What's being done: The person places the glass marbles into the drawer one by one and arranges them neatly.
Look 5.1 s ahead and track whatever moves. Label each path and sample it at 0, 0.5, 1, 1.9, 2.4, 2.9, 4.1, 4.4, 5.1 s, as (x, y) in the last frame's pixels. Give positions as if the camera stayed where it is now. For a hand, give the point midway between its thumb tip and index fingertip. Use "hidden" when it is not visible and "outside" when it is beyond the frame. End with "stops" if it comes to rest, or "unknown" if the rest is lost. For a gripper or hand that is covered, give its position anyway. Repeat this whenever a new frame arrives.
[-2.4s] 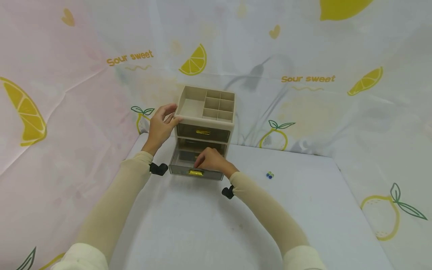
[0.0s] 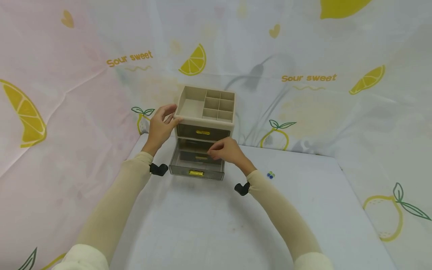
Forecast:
clear glass marble: (273, 175) (273, 175) (273, 175) (273, 175) (274, 175) (273, 175) (273, 172) (271, 166) (251, 155)
right hand: (205, 153) (234, 149) (257, 160) (272, 172) (271, 175) (270, 175) (272, 171) (268, 165) (248, 154)

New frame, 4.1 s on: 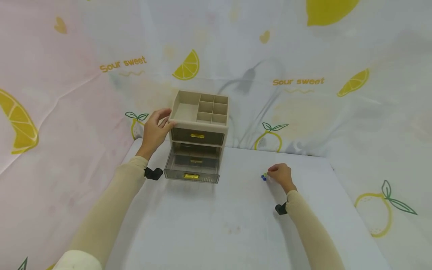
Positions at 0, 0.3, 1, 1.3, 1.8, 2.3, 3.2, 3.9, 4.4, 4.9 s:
clear glass marble: (267, 173) (265, 167) (245, 157) (235, 154) (217, 154) (204, 163) (196, 170) hidden hidden hidden
right hand: (266, 172) (262, 167) (242, 156) (232, 153) (214, 152) (201, 162) (192, 172) stops

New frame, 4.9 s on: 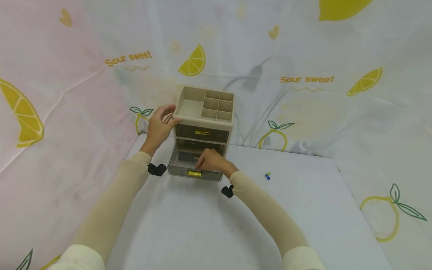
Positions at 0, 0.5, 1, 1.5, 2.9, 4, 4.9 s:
yellow-green glass marble: (269, 173) (269, 173) (269, 173) (269, 173) (269, 172) (264, 167) (245, 154)
right hand: (194, 169) (198, 162) (242, 147) (265, 157) (266, 172) (261, 166) (241, 152)

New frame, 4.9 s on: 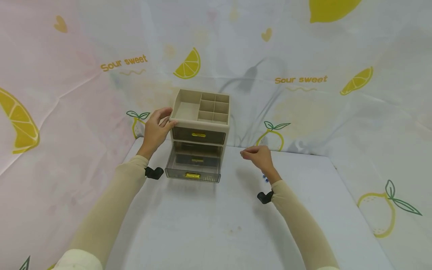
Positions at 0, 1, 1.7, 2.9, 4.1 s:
yellow-green glass marble: (242, 154) (213, 154) (200, 161) hidden hidden
right hand: (238, 153) (210, 152) (196, 163) (192, 172) (192, 167)

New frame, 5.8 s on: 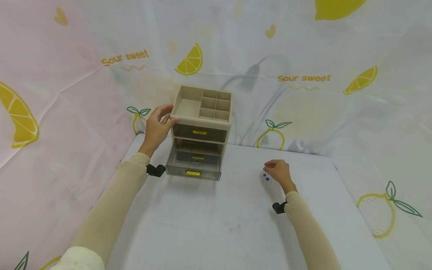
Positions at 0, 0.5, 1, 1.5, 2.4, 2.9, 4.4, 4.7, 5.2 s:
teal-blue glass marble: (265, 175) (264, 175) (264, 175) (263, 174) (246, 159) (234, 154) (200, 165) (199, 167) hidden
right hand: (262, 167) (261, 173) (261, 174) (260, 173) (243, 159) (230, 154) (197, 167) stops

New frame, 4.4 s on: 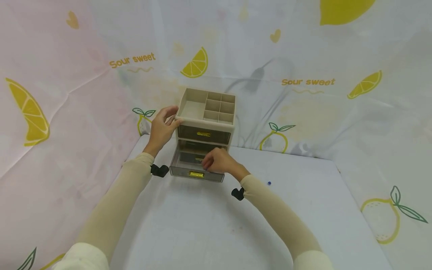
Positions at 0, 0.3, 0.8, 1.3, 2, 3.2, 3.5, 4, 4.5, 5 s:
dark blue glass marble: (269, 183) (269, 183) (269, 183) (269, 183) (269, 183) (269, 180) (268, 180) (262, 176) (243, 162) (225, 157)
right hand: (201, 169) (201, 170) (199, 171) (205, 158) (251, 156) (266, 182) (266, 182) (258, 175) (239, 162) (221, 157)

